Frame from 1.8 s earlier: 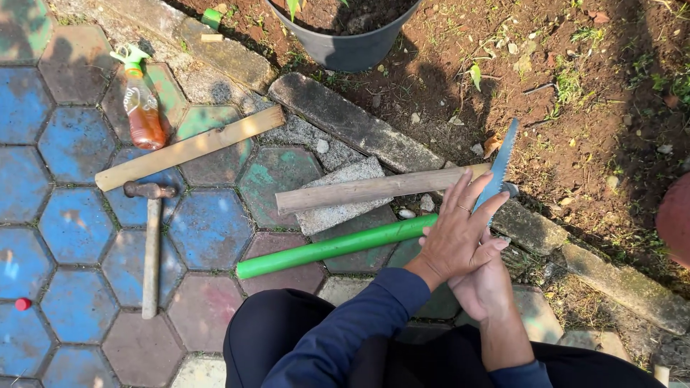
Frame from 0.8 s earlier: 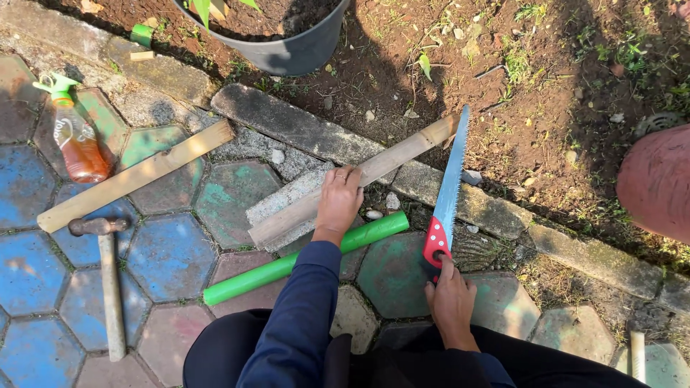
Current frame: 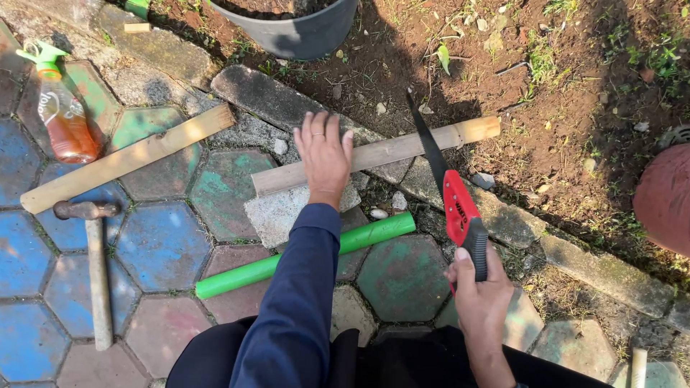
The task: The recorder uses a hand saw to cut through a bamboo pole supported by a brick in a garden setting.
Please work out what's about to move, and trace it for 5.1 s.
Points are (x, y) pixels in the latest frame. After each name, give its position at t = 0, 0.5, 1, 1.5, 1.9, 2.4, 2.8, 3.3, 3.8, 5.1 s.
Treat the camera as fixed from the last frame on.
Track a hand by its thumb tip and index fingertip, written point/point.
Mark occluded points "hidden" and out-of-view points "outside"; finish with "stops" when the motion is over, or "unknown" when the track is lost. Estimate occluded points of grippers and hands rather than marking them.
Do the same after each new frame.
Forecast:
red-handled hand saw: (444, 181) (415, 185) (415, 200) (408, 187) (401, 175) (405, 180) (409, 190) (405, 173) (398, 151) (394, 163)
left hand: (357, 137)/(339, 118) (340, 130)/(308, 106) (342, 128)/(305, 104) (341, 132)/(304, 108) (341, 134)/(304, 109) (343, 135)/(305, 110) (343, 135)/(305, 112) (345, 135)/(305, 111) (346, 136)/(306, 110) (339, 124)/(299, 98)
right hand: (464, 255)/(469, 236) (441, 264)/(451, 244) (436, 273)/(454, 257) (426, 255)/(439, 240) (418, 245)/(434, 230) (417, 244)/(433, 229) (419, 253)/(438, 240) (414, 240)/(433, 228) (408, 228)/(428, 215) (401, 234)/(416, 221)

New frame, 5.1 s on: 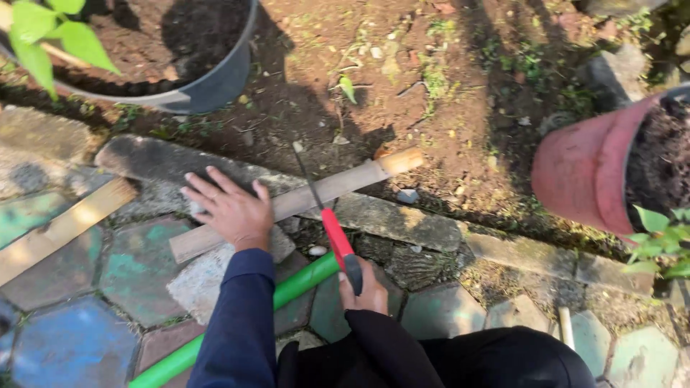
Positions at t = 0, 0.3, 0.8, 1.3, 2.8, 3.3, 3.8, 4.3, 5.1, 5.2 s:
split bamboo pole: (296, 200) (301, 190) (306, 195) (304, 193) (309, 211) (303, 205) (306, 199) (305, 190) (282, 154) (286, 152)
red-handled hand saw: (322, 207) (339, 195) (314, 202) (326, 211) (335, 193) (461, 186) (486, 208) (487, 210) (360, 213) (342, 219)
left hand: (258, 183)/(208, 167) (264, 176)/(210, 163) (265, 166)/(206, 163) (259, 166)/(207, 164) (260, 168)/(205, 167) (251, 163)/(195, 156) (301, 202)/(283, 167) (296, 202)/(298, 183) (254, 156)/(198, 155) (259, 156)/(203, 149)
right hand: (343, 276)/(356, 258) (349, 261)/(358, 242) (347, 274)/(358, 253) (353, 286)/(363, 268) (361, 271)/(379, 253) (472, 280)/(471, 269) (489, 295)/(483, 284) (492, 302)/(486, 283) (410, 290)/(408, 284) (396, 293)/(400, 275)

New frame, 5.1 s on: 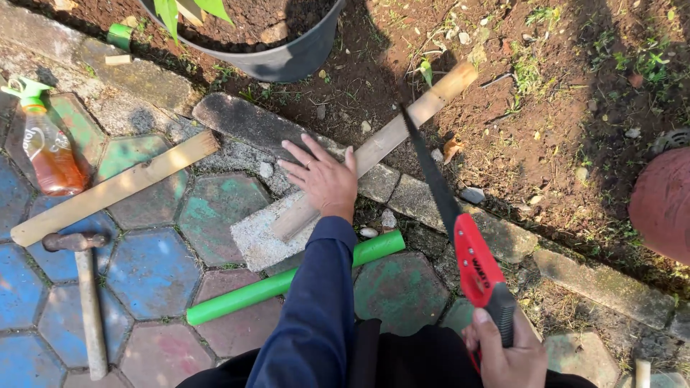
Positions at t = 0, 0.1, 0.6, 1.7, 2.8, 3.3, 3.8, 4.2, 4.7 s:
split bamboo pole: (373, 150) (378, 149) (381, 152) (361, 163) (283, 110) (336, 110) (379, 144) (394, 139) (396, 130)
red-handled hand saw: (452, 216) (431, 219) (443, 219) (554, 246) (437, 306) (437, 306) (519, 273) (538, 271) (536, 276)
light grey brick: (274, 232) (274, 232) (274, 232) (274, 232) (292, 238) (404, 141) (417, 125) stops
left hand: (347, 147)/(299, 138) (351, 148)/(304, 134) (360, 154)/(316, 137) (345, 177)/(343, 152) (269, 147)/(249, 123) (316, 145)/(295, 120) (366, 161)/(363, 142) (383, 163)/(372, 135) (378, 157)/(368, 130)
right hand: (486, 312)/(483, 306) (468, 311)/(474, 294) (473, 315)/(479, 301) (518, 313)/(549, 296) (323, 272)/(286, 214) (411, 170)/(416, 106) (503, 310)/(487, 277) (484, 353)/(484, 330) (497, 351)/(502, 332)

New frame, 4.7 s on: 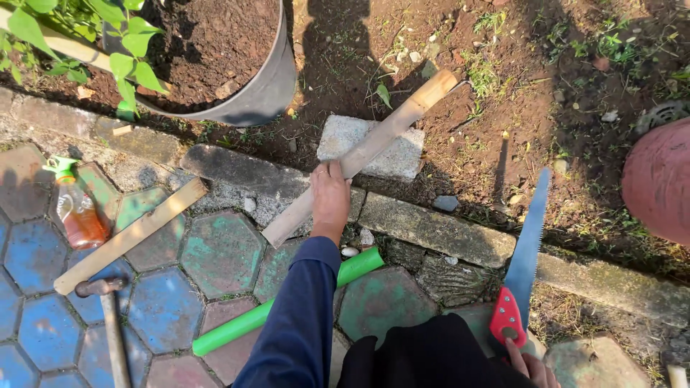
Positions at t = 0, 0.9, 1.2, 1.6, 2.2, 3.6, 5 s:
split bamboo pole: (361, 155) (371, 163) (356, 166) (368, 159) (363, 158) (378, 159) (380, 155)
red-handled hand saw: (519, 280) (526, 291) (524, 283) (533, 289) (582, 251) (403, 184) (391, 160)
left hand: (349, 182)/(335, 159) (398, 197)/(423, 138) (404, 200)/(426, 148) (346, 196)/(336, 158) (349, 165)/(337, 142) (349, 151)/(324, 143) (350, 151)/(324, 145)
right hand: (507, 362)/(509, 341) (518, 382)/(516, 349) (508, 374)/(517, 339) (522, 374)/(535, 350) (595, 352)/(613, 356) (454, 266)/(463, 252) (431, 239)/(441, 238)

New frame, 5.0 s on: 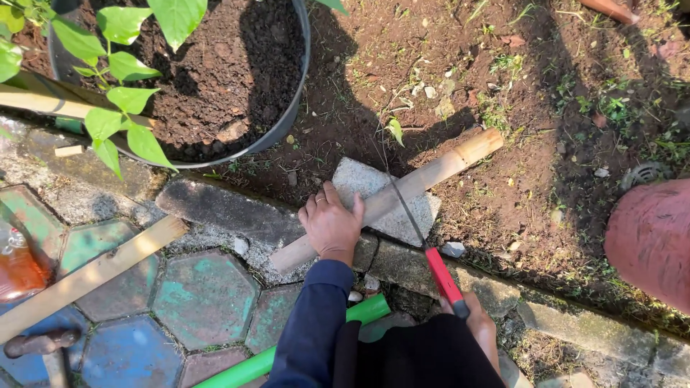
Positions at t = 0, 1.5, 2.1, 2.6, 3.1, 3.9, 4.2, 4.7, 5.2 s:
split bamboo pole: (386, 199) (385, 205) (393, 207) (390, 208) (383, 212) (387, 203) (381, 205) (379, 204) (367, 187)
red-handled hand saw: (424, 244) (395, 199) (417, 229) (406, 213) (404, 210) (453, 192) (499, 178) (509, 198) (490, 154)
left hand: (354, 194)/(323, 183) (356, 197)/(324, 187) (358, 198)/(324, 187) (360, 199)/(325, 188) (359, 198)/(328, 188) (344, 200)/(312, 190) (343, 199)/(308, 185) (339, 196)/(306, 185) (338, 194)/(305, 184)
right hand: (437, 294)/(446, 290) (423, 257)/(437, 258) (433, 281)/(445, 278) (415, 265)/(423, 266) (423, 260)/(434, 259) (486, 249)/(487, 253) (513, 232)/(510, 236) (515, 249)/(514, 255) (503, 201)/(502, 203)

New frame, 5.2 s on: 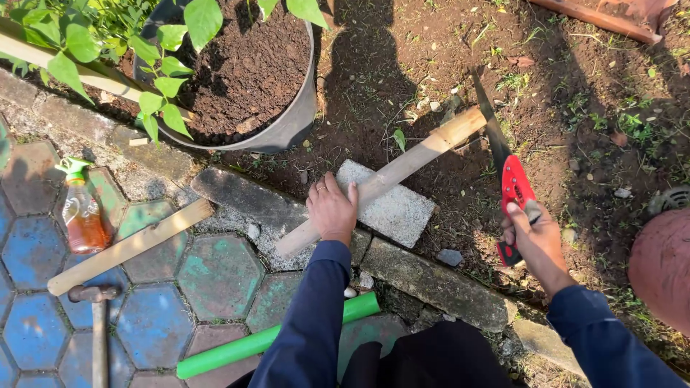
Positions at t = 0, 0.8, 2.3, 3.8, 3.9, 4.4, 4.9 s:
split bamboo pole: (381, 181) (395, 181) (386, 188) stops
red-handled hand saw: (503, 160) (424, 216) (411, 198) (408, 200) (398, 189) (420, 211) (422, 211)
left hand: (352, 183)/(326, 173) (349, 182)/(330, 182) (357, 187)/(347, 196) stops
right hand: (513, 207)/(515, 209) (463, 273)/(464, 273) (443, 251)/(453, 257) (434, 238)/(446, 240) (432, 232)/(447, 234) (443, 249)/(458, 252) (444, 247)/(459, 249)

